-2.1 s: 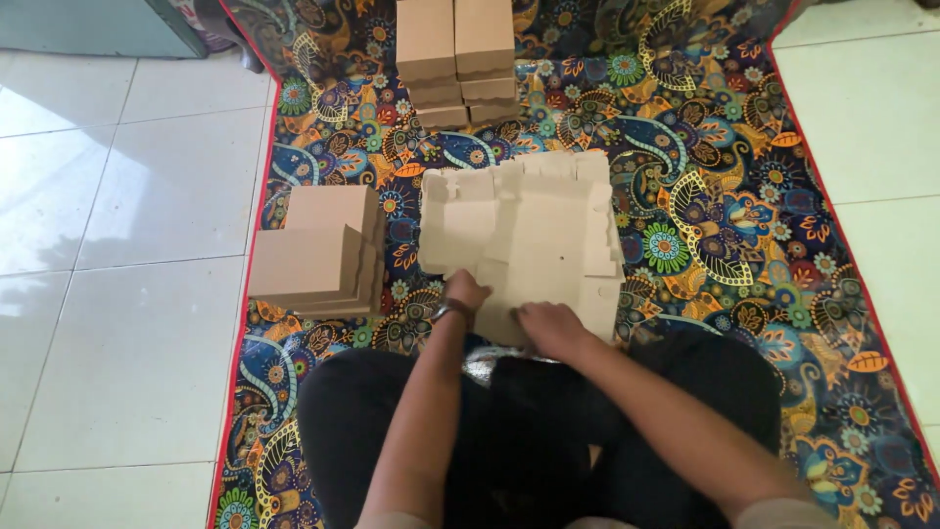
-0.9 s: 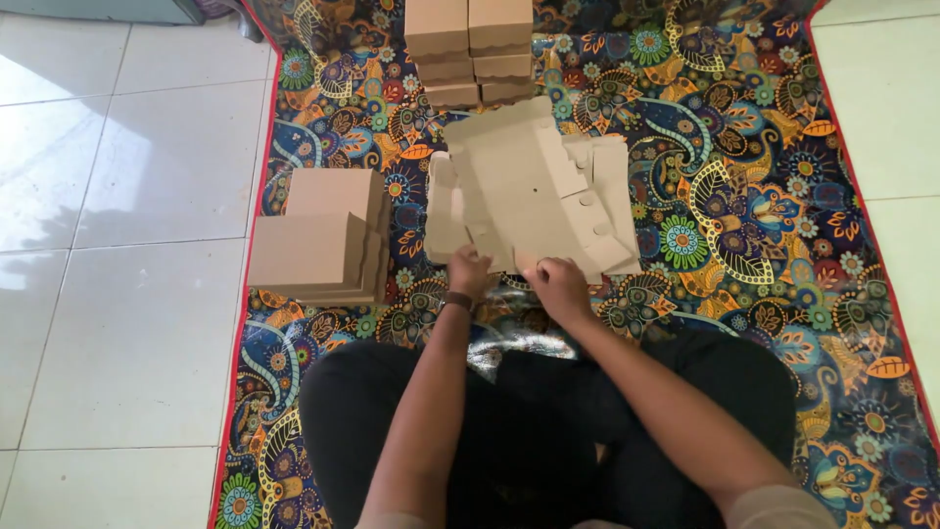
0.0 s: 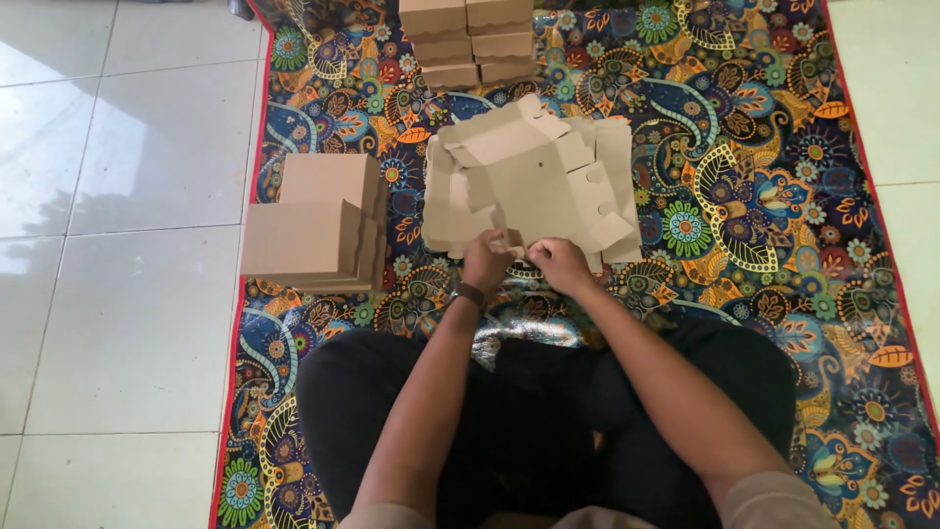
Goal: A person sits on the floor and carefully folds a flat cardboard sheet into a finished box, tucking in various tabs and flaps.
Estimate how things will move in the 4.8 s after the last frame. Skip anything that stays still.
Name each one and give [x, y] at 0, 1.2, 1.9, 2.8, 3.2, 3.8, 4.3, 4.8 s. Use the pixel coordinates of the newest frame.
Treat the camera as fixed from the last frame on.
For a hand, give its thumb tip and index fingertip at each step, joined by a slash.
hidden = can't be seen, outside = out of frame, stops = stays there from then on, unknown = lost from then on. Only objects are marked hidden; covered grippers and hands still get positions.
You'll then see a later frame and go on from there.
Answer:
brown cardboard box blank: [536, 179] [553, 173] [557, 176] [551, 175] [552, 177] [569, 187] [582, 200] [552, 191]
left hand: [514, 252]/[501, 230] [521, 242]/[505, 222] [528, 253]/[513, 230] [535, 238]/[519, 226] [531, 250]/[518, 245] [538, 249]/[518, 247] [525, 259]/[515, 251] [488, 231]/[476, 207]
right hand: [531, 257]/[530, 258] [538, 256]/[530, 243] [540, 262]/[535, 245] [539, 253]/[534, 239] [538, 253]/[527, 239] [542, 255]/[517, 241] [531, 262]/[518, 252] [617, 224]/[645, 192]

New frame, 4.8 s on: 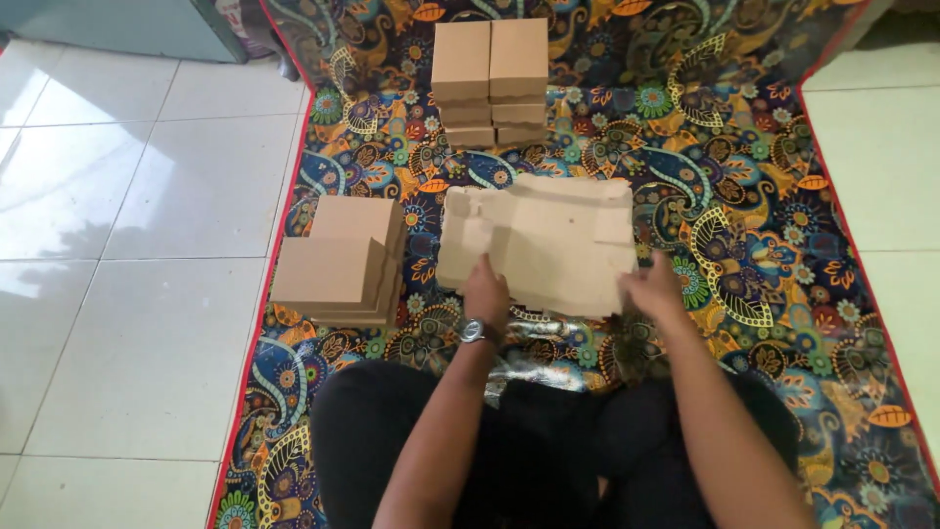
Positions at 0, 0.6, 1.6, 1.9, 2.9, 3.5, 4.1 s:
brown cardboard box blank: [561, 242] [540, 237] [539, 236] [538, 235] [534, 240] [549, 220] [619, 257]
left hand: [499, 276]/[489, 253] [558, 319]/[562, 308] [543, 300]/[550, 289] [548, 303]/[553, 288] [577, 301]/[555, 275] [552, 282]/[533, 251] [590, 297]/[584, 271]
right hand: [621, 276]/[647, 249] [572, 307]/[577, 301] [559, 301]/[576, 289] [561, 299]/[576, 288] [561, 296]/[557, 296] [584, 263]/[599, 258] [624, 239]/[627, 233]

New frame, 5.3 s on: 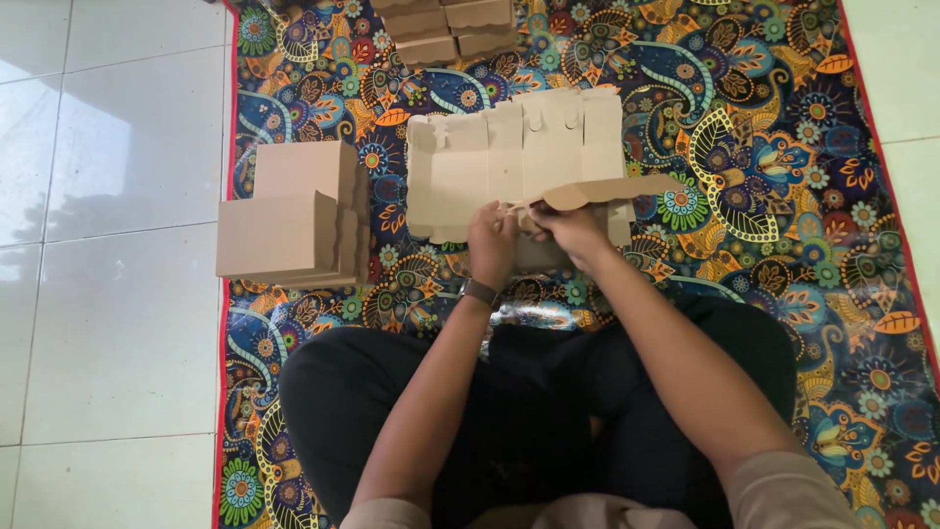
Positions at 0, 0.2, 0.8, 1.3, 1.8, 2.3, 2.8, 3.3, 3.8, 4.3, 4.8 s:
brown cardboard box blank: [576, 212] [577, 207] [577, 219] [576, 221] [574, 217] [579, 240] [580, 225] [522, 201] [534, 181] [486, 214] [485, 210]
left hand: [511, 211]/[500, 200] [514, 211]/[499, 200] [512, 212]/[509, 213] [515, 215]/[514, 223] [515, 215]/[512, 213] [524, 232]/[519, 210] [530, 228]/[516, 209] [498, 214]/[493, 219] [522, 213]/[510, 233] [489, 217]/[489, 201] [510, 200]/[502, 181]
right hand: [528, 211]/[534, 214] [531, 208]/[537, 211] [523, 214]/[537, 205] [530, 214]/[531, 217] [526, 232]/[538, 215] [540, 217]/[542, 197] [534, 221]/[536, 211] [541, 210]/[550, 205] [573, 189]/[594, 181] [513, 253]/[517, 218] [537, 217]/[546, 191]

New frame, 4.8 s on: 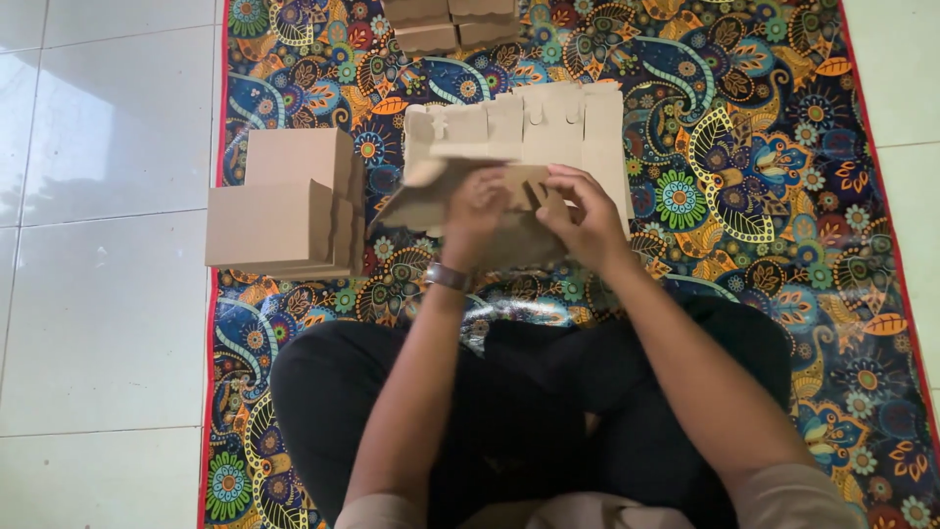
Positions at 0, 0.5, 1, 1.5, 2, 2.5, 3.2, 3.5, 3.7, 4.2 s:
brown cardboard box blank: [485, 203] [485, 210] [487, 218] [488, 222] [486, 223] [484, 226] stops
left hand: [510, 194]/[503, 174] [526, 208]/[535, 208] [504, 199]/[516, 199] [532, 202]/[525, 206] [531, 205]/[520, 212] [536, 218]/[507, 199] [537, 217]/[517, 218] [520, 226]/[519, 223] [525, 219]/[519, 223] [529, 220]/[509, 219]
right hand: [538, 211]/[547, 185] [529, 219]/[555, 190] [547, 196]/[549, 197] [550, 199]/[556, 200] [549, 202]/[555, 210] [548, 203]/[553, 212] stops

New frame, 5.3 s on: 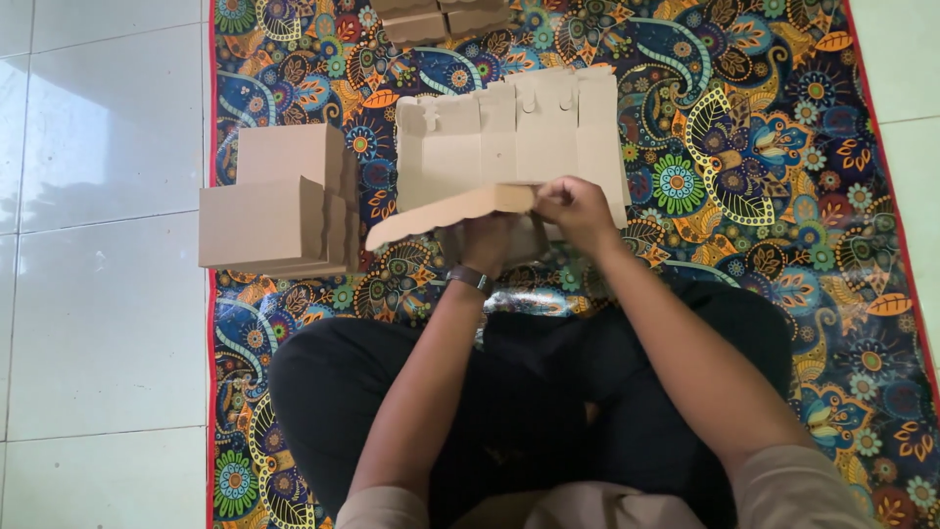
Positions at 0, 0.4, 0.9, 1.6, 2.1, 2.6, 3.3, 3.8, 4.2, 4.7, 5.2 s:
brown cardboard box blank: [470, 217] [474, 227] [473, 229] [479, 225] [534, 159] [522, 171] [555, 182] [556, 181] [556, 181] [565, 172] [582, 180]
left hand: [519, 234]/[504, 217] [525, 234]/[514, 221] [516, 226]/[519, 227] [516, 220]/[519, 225] [495, 163]/[478, 160] [478, 164]/[481, 154] [534, 168]/[536, 158] [539, 167]/[538, 165] [539, 169]/[539, 169] [541, 171]/[542, 169] [571, 183]/[544, 162]
right hand: [529, 205]/[538, 196] [529, 211]/[535, 205] [528, 214]/[520, 210] [524, 229]/[517, 223] [582, 181]/[580, 182] [540, 174]/[551, 166] [570, 163]/[575, 156] [556, 173]/[552, 174] [553, 170]/[551, 180] [554, 175]/[552, 176] [557, 178]/[558, 166]

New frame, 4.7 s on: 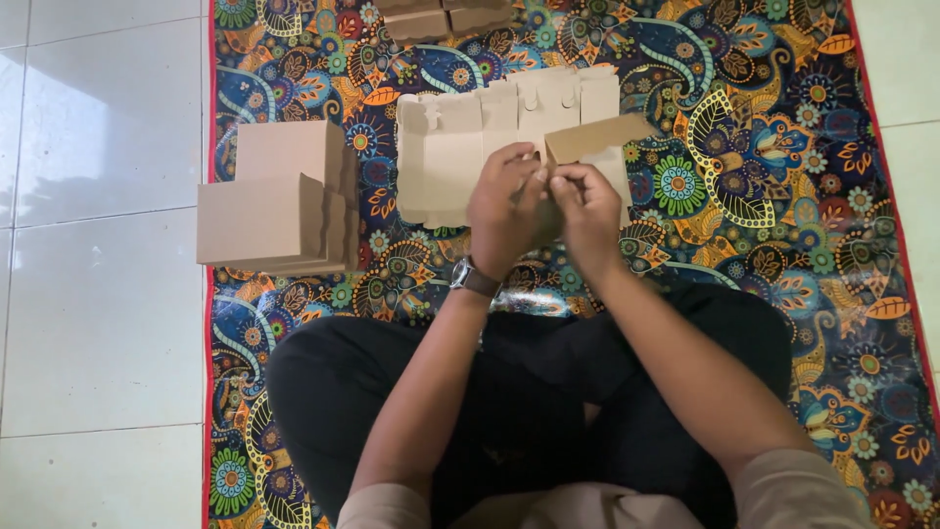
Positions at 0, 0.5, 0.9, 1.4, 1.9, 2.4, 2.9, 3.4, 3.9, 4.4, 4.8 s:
brown cardboard box blank: [566, 173] [582, 182] [578, 169] [576, 176] [522, 179] [523, 189] [544, 188] [539, 188] [541, 185] [539, 182] [533, 181]
left hand: [542, 173]/[542, 170] [572, 184]/[544, 164] [548, 162]/[540, 123] [534, 168]/[533, 126] [450, 140]/[446, 113] [557, 146]/[539, 154] [540, 160]/[538, 143] [559, 163]/[560, 149] [561, 164]/[562, 151] [556, 166]/[552, 152] [549, 163]/[546, 149]
right hand: [555, 177]/[553, 177] [558, 180]/[558, 168] [544, 167]/[546, 175] [541, 171]/[544, 168] [594, 145]/[618, 123] [568, 155]/[565, 150] [572, 154]/[569, 152] stops

